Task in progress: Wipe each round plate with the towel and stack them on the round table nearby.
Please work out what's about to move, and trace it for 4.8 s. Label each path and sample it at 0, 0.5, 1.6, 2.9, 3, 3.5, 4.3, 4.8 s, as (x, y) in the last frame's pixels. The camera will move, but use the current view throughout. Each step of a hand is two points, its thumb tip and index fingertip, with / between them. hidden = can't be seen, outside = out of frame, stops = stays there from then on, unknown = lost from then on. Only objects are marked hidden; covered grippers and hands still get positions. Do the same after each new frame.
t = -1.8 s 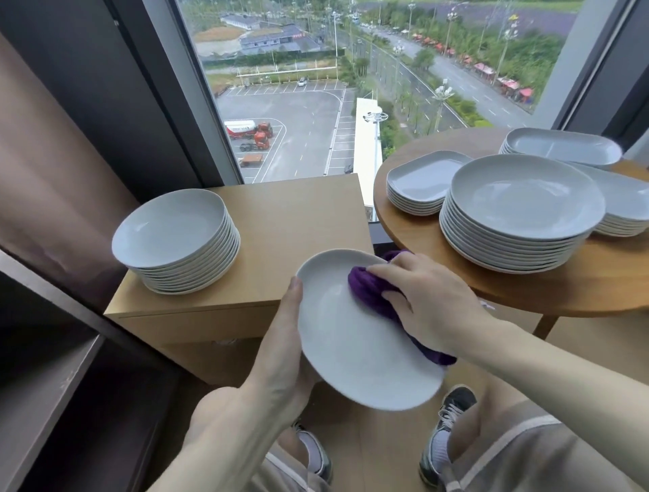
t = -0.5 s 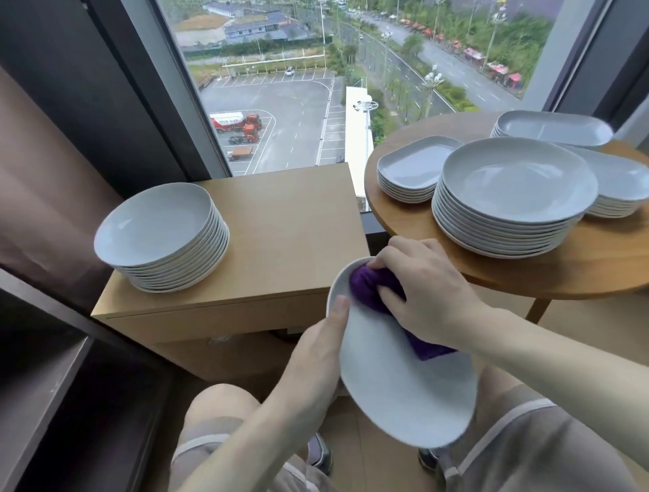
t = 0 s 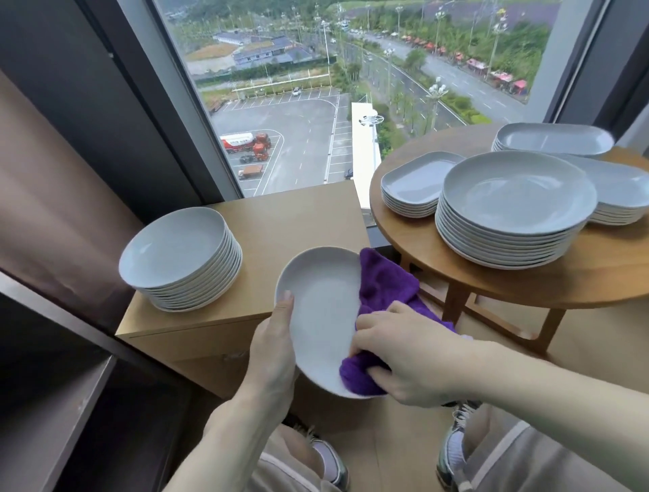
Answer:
purple towel: (383, 299) (433, 316) outside (352, 272) (325, 269) (295, 279) (384, 288) (429, 299)
large round white plate: (340, 323) (334, 303) (511, 182) (519, 189) stops
stack of small round plates: (186, 269) (186, 269) (186, 269) (191, 268) (191, 268) (194, 268) (294, 248) (312, 245)
small round white plate: (172, 248) (172, 248) (172, 248) (178, 247) (181, 247) (189, 249) (295, 229) (304, 225)
left hand: (291, 285)/(323, 300) (269, 296)/(293, 281) (452, 178)/(455, 171) (167, 283)/(163, 297) (151, 271)/(143, 299) (155, 278)/(141, 274) (267, 255)/(246, 247) (273, 250)/(252, 244)
right hand: (364, 362)/(345, 358) (410, 260)/(416, 264) (635, 180)/(630, 177) (349, 228)/(336, 223) (322, 229)/(310, 225) (295, 243)/(283, 238) (387, 253)/(375, 244) (429, 263)/(420, 255)

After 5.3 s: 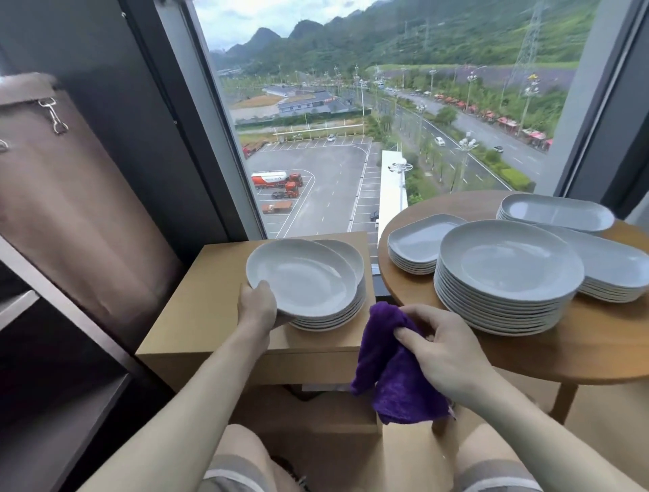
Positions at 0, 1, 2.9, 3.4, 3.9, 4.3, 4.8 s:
purple towel: (396, 367) (268, 376) (244, 304) (181, 342) (231, 341) (247, 338) (227, 370)
small round white plate: (302, 277) (227, 329) hidden hidden (178, 327) (245, 339) (217, 331)
left hand: (263, 285)/(265, 275) (211, 331)/(242, 317) unknown
right hand: (396, 329)/(385, 320) (246, 324)/(255, 314) (229, 282)/(235, 259) (152, 356)/(153, 345) (218, 320)/(228, 308) (219, 317)/(224, 301) (210, 371)/(220, 357)

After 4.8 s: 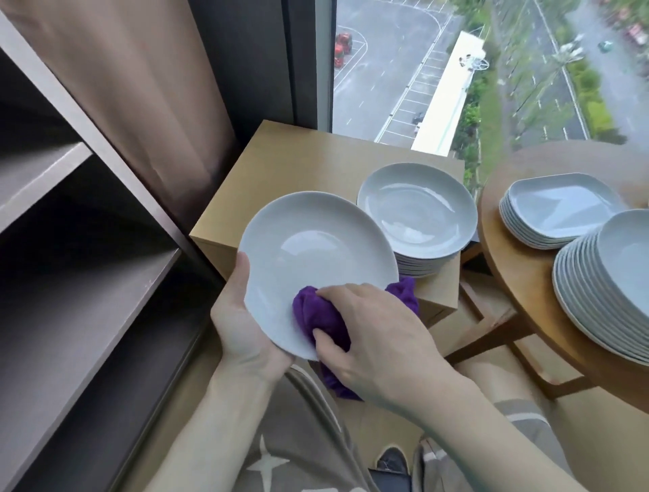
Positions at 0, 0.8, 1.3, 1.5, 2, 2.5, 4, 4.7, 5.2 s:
purple towel: (330, 325) (417, 349) (391, 305) (399, 296) (489, 344) (539, 359) (369, 320) (359, 408) (393, 327)
small round white plate: (317, 272) (273, 223) (270, 206) stops
left hand: (243, 259)/(298, 247) (252, 246)/(251, 232) (249, 226)/(243, 225) (248, 232)/(235, 237) (392, 234)/(395, 263) (388, 245)/(393, 258) unknown
right hand: (314, 325)/(318, 303) (414, 304)/(414, 288) (395, 272)/(394, 252) (404, 263)/(402, 243) (483, 305)/(489, 280) (537, 317)/(549, 295) (354, 343)/(353, 273) (347, 424)/(328, 385) (380, 307)/(394, 292)

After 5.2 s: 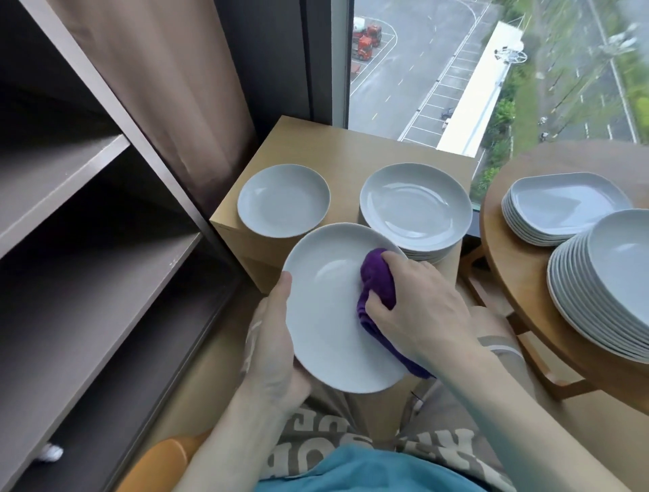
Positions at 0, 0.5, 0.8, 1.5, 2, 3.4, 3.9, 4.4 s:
purple towel: (378, 304) (355, 342) (385, 312) (352, 355) (379, 281) (385, 309) (408, 304) (437, 305)
small round white plate: hidden (342, 296) (342, 297) (337, 294) (363, 311) (280, 200) (286, 199) (289, 197)
right hand: (368, 286)/(382, 274) (330, 349)/(337, 332) (377, 288)/(391, 286) (335, 357)/(331, 336) (372, 275)/(375, 255) (378, 292)/(383, 257) (405, 282)/(406, 249) (433, 276)/(440, 247)

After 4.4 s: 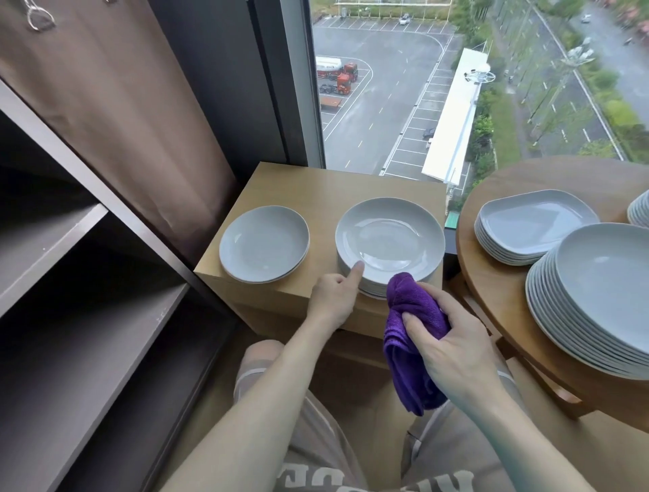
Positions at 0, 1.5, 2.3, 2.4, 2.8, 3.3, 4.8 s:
purple towel: (412, 343) (438, 327) (372, 383) (394, 393) (377, 310) (392, 404) (397, 309)
small round white plate: (389, 240) (384, 323) (350, 309) (344, 309) (373, 345) (353, 316) (366, 331)
left hand: (360, 259)/(354, 300) (341, 320)/(364, 296) (287, 286)/(328, 282) (281, 286)/(318, 278) (321, 313)/(357, 320) (286, 291)/(328, 284) (307, 299)/(346, 291)
right hand: (406, 313)/(408, 284) (430, 283)/(430, 263) (356, 377)/(341, 356) (370, 368)/(357, 355) (368, 311)/(368, 294) (372, 378)/(366, 363) (389, 296)/(391, 277)

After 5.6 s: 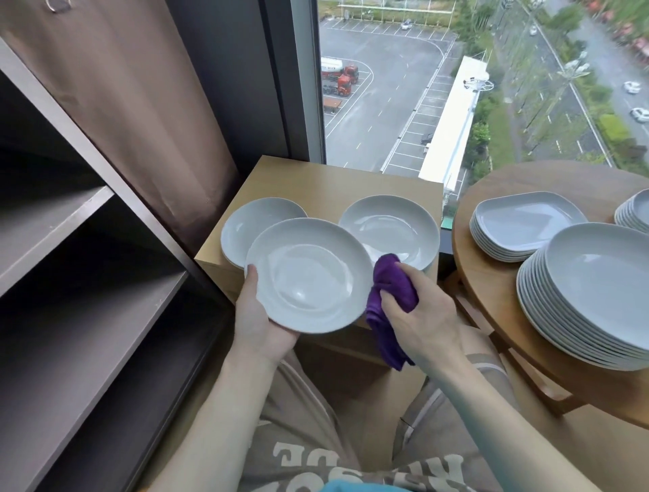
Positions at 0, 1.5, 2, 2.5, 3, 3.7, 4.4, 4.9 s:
purple towel: (387, 306) (385, 310) (408, 308) (423, 316) (431, 307) (365, 293) (328, 324) (358, 269)
small round white plate: (309, 275) (263, 230) stops
small round white plate: (390, 230) (390, 230) (390, 230) (397, 231) (382, 241) (353, 290) (324, 281) (336, 293)
left hand: (260, 260)/(286, 249) (247, 251)/(229, 269) (361, 259)/(360, 277) (361, 256)/(359, 261) (351, 251)/(350, 246) (304, 270)/(342, 266) (271, 264)/(315, 261) (276, 266)/(322, 255)
right hand: (386, 290)/(389, 268) (381, 290)/(385, 264) (406, 284)/(413, 259) (421, 288)/(433, 263) (430, 278)/(440, 254) (365, 274)/(364, 265) (330, 340)/(297, 312) (360, 273)/(349, 245)

